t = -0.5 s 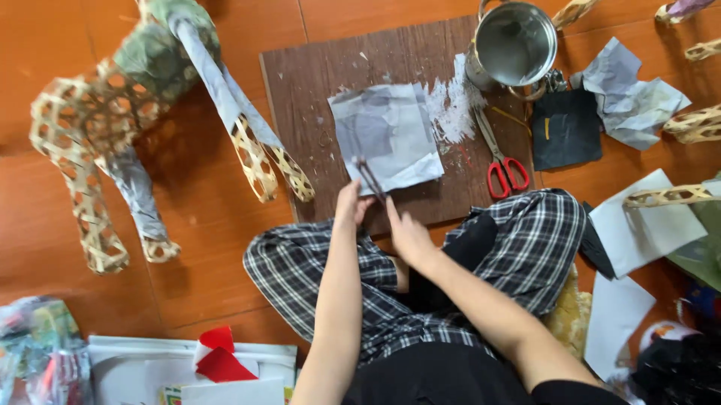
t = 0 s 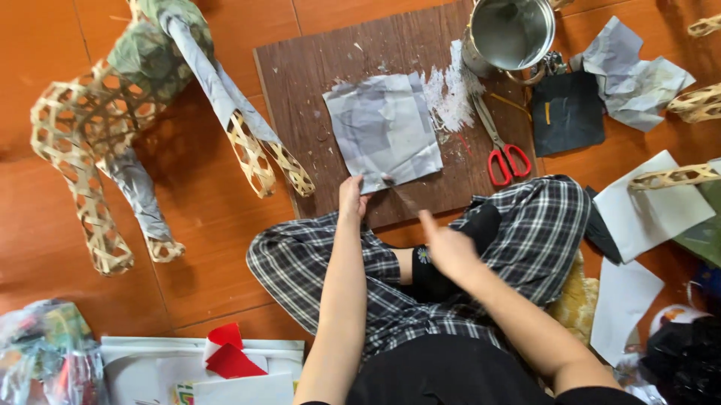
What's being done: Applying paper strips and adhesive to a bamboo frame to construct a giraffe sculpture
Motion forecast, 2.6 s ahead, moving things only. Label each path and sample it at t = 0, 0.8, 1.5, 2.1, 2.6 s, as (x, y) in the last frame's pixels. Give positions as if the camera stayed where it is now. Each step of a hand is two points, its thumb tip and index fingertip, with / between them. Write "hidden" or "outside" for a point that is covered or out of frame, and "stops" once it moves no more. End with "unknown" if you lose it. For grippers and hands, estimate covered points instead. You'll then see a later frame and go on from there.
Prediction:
grey paper sheet: (382, 132) (356, 134) (374, 135) (378, 136) (361, 131)
thin dark glue brush: (408, 204) (393, 105) (425, 108) (510, 81) (499, 79)
left hand: (360, 171)/(360, 172) (364, 190)/(359, 187) (367, 190)/(365, 187) (369, 184)/(376, 182) (318, 195)/(320, 187)
right hand: (432, 233)/(428, 210) (406, 143)/(404, 131) (435, 138)/(432, 132) (508, 84)/(510, 89) (374, 153)/(378, 156)

